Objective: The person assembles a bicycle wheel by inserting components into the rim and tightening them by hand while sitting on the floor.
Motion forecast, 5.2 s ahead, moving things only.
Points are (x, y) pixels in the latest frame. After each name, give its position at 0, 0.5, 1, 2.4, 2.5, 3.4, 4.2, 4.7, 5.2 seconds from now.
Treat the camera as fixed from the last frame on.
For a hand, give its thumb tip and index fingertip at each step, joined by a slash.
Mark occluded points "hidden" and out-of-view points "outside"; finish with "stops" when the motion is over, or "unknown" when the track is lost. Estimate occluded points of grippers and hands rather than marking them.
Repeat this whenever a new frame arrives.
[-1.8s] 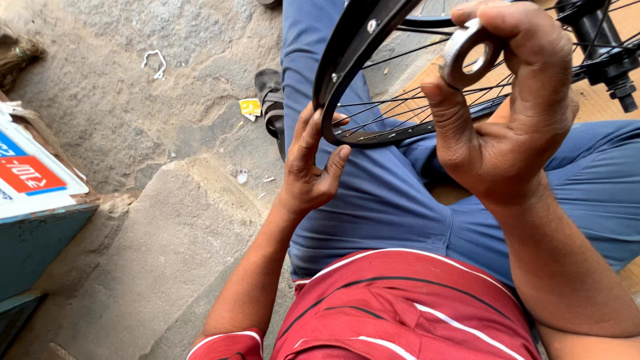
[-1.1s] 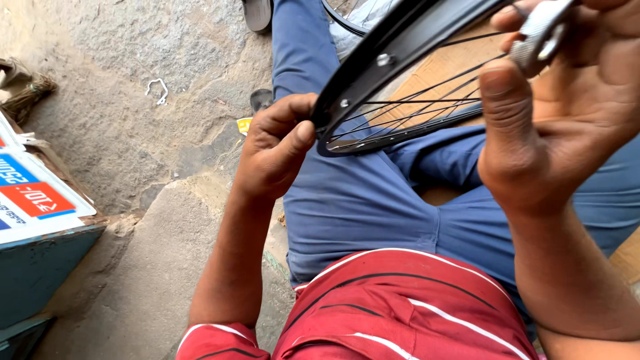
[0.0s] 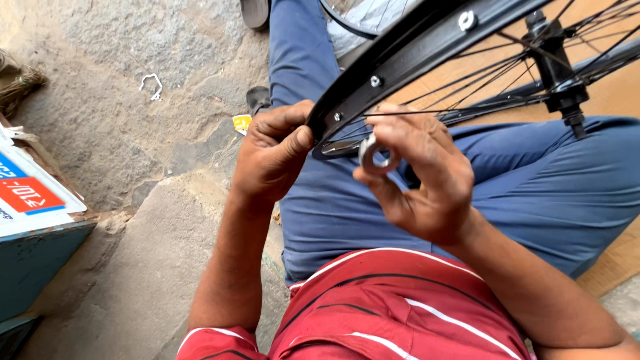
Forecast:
black spoked bicycle wheel: (553, 65) (554, 76) (531, 63) (527, 64) (528, 66) (530, 61) (531, 58) (545, 59) (558, 65)
round silver spoke wrench: (379, 155) (367, 138) (324, 126) (338, 118) (337, 119) (320, 117) (322, 119) (325, 117) (324, 111)
left hand: (308, 135)/(326, 117) (311, 146)/(323, 125) (298, 117)/(291, 106) (306, 113)/(300, 100) (303, 108)/(296, 93) (288, 110)/(291, 94) (287, 106)/(298, 100) (302, 136)/(319, 115) (315, 137)/(327, 128)
right hand: (352, 171)/(381, 134) (344, 151)/(350, 122) (319, 142)/(320, 108) (314, 112)/(310, 94) (321, 120)/(318, 105) (309, 123)/(312, 94) (312, 137)/(305, 93) (324, 131)/(318, 108) (321, 124)/(317, 103)

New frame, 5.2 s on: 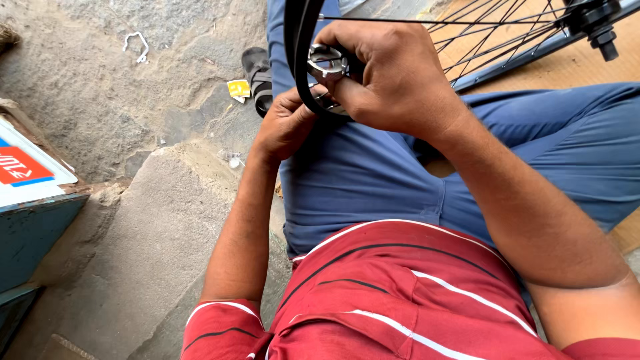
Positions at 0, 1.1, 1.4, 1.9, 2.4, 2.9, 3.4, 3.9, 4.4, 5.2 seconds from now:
black spoked bicycle wheel: (580, 12) (586, 33) (579, 33) (603, 10) (611, 18) (609, 5) (575, 9) outside outside outside
round silver spoke wrench: (328, 62) (376, 12) (375, 16) (370, 20) (373, 37) (350, 29) (354, 28) hidden hidden hidden
left hand: (316, 102)/(329, 92) (315, 109)/(328, 100) (316, 108)/(321, 104) (294, 80)/(293, 8) (311, 80)/(328, 24) (306, 73)/(317, 8) (297, 75)/(306, 17) (328, 92)/(297, 49) (328, 87)/(292, 42) (327, 91)/(273, 35)
right hand: (325, 77)/(321, 52) (352, 7)/(373, 40) (355, 4)/(373, 34) (345, 53)/(368, 14) (337, 56)/outside (335, 29)/outside (346, 61)/outside (342, 45)/outside (355, 51)/(356, 24) (328, 61)/(323, 37)

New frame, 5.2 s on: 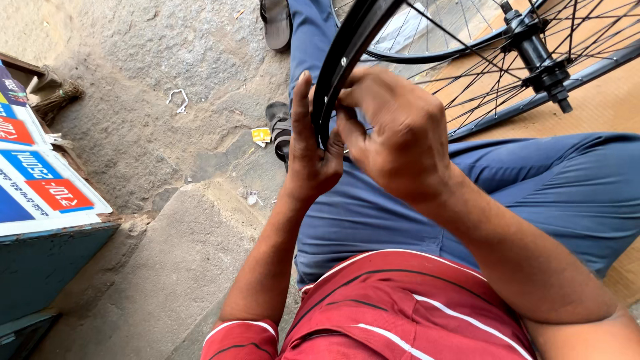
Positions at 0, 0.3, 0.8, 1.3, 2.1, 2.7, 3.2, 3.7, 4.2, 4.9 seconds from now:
black spoked bicycle wheel: (533, 52) (535, 51) (492, 90) (474, 72) (503, 3) (529, 31) (531, 44) (532, 45) (530, 44) (510, 36)
round silver spoke wrench: hidden hidden hidden hidden (423, 110) (417, 102) (416, 100) (370, 100) (367, 94) (372, 57)
left hand: (343, 127)/(300, 84) (343, 126)/(305, 81) (369, 65)/(374, 44) (369, 62)/(347, 23) (329, 72)/(299, 12) (350, 112)/(336, 72) (353, 126)/(340, 93) (349, 123)/(337, 92) (345, 118)/(333, 85) (334, 126)/(317, 87)
right hand: (343, 105)/(339, 88) (341, 99)/(328, 77) (415, 209)/(404, 205) (386, 192)/(394, 194) (424, 119)/(418, 87) (395, 130)/(430, 83) (378, 108)/(435, 79) (361, 107)/(383, 78) (349, 91)/(364, 76) (363, 80)/(374, 43)

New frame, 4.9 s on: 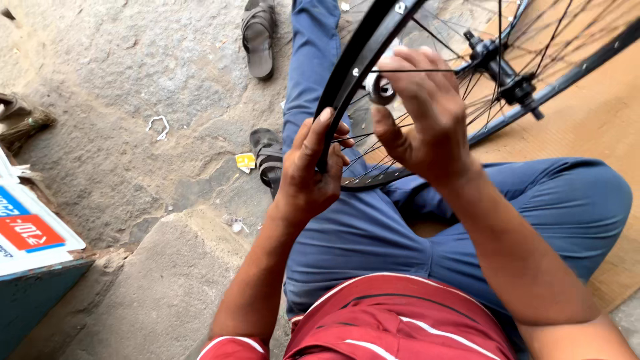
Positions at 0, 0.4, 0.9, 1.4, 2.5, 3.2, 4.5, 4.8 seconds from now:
black spoked bicycle wheel: (501, 72) (511, 80) (518, 93) (520, 90) (515, 82) (512, 84) (501, 64) (497, 72)
round silver spoke wrench: (381, 87) (346, 96) (349, 114) (356, 108) (341, 108) (346, 111) (376, 119) (339, 131)
left hand: (336, 148)/(325, 112) (324, 134)/(317, 94) (325, 135)/(320, 97) (327, 138)/(317, 97) (325, 141)/(312, 100) (328, 141)/(317, 100) (318, 129)/(338, 122) (315, 133)/(320, 105)
right hand: (372, 108)/(383, 75) (357, 87)/(344, 93) (334, 121)/(346, 90) (339, 111)/(343, 82) (337, 118)/(344, 90) (341, 118)/(343, 92) (368, 142)/(375, 112) (347, 120)/(337, 123)

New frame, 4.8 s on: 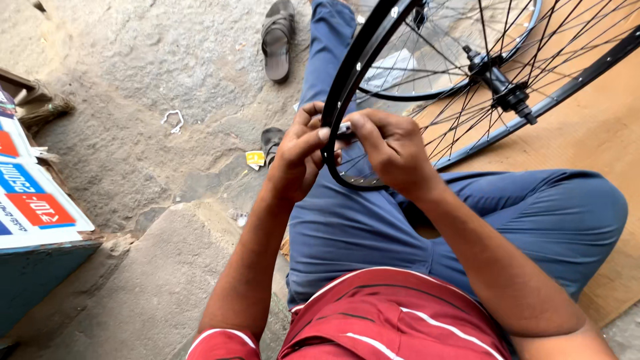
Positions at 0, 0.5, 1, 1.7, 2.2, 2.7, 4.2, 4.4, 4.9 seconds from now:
black spoked bicycle wheel: (497, 82) (497, 84) (501, 89) (506, 90) (495, 75) (507, 99) (508, 104) (515, 104) (511, 97)
round silver spoke wrench: (346, 130) (351, 137) (350, 138) (352, 143) (371, 155) (354, 157) (354, 159) (357, 167) (350, 158)
left hand: (323, 131)/(329, 106) (324, 132)/(328, 102) (326, 134)/(324, 101) (328, 139)/(332, 103) (319, 153)/(335, 138) (332, 154)/(332, 127) (330, 162)/(328, 112) (332, 163)/(333, 114) (329, 162)/(321, 106)
right hand: (355, 120)/(344, 123) (357, 157)/(359, 128) (346, 143)/(346, 114) (348, 148)/(350, 121) (373, 167)/(379, 149) (355, 144)/(348, 139) (360, 176)/(359, 156) (344, 166)/(345, 151) (345, 168)/(348, 144)

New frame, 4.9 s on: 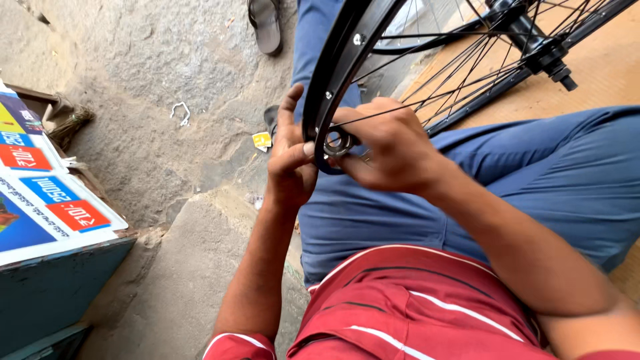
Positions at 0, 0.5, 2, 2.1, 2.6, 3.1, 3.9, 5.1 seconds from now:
black spoked bicycle wheel: (526, 35) (521, 41) (479, 10) (485, 12) (490, 23) (489, 19) (510, 33) (532, 48)
round silver spoke wrench: (337, 141) (338, 145) (308, 105) (316, 107) (321, 111) (321, 116) (329, 134) (358, 112)
left hand: (314, 149)/(303, 84) (310, 150)/(304, 89) (288, 102)/(291, 83) (288, 104)/(288, 84) (293, 110)/(293, 88) (294, 113)/(296, 82) (301, 132)/(311, 82) (306, 122)/(320, 111)
right hand: (335, 152)/(331, 126) (350, 158)/(343, 140) (315, 123)/(309, 90) (318, 120)/(317, 82) (317, 128)/(309, 101) (314, 127)/(311, 98) (337, 158)/(334, 135) (353, 118)/(359, 110)

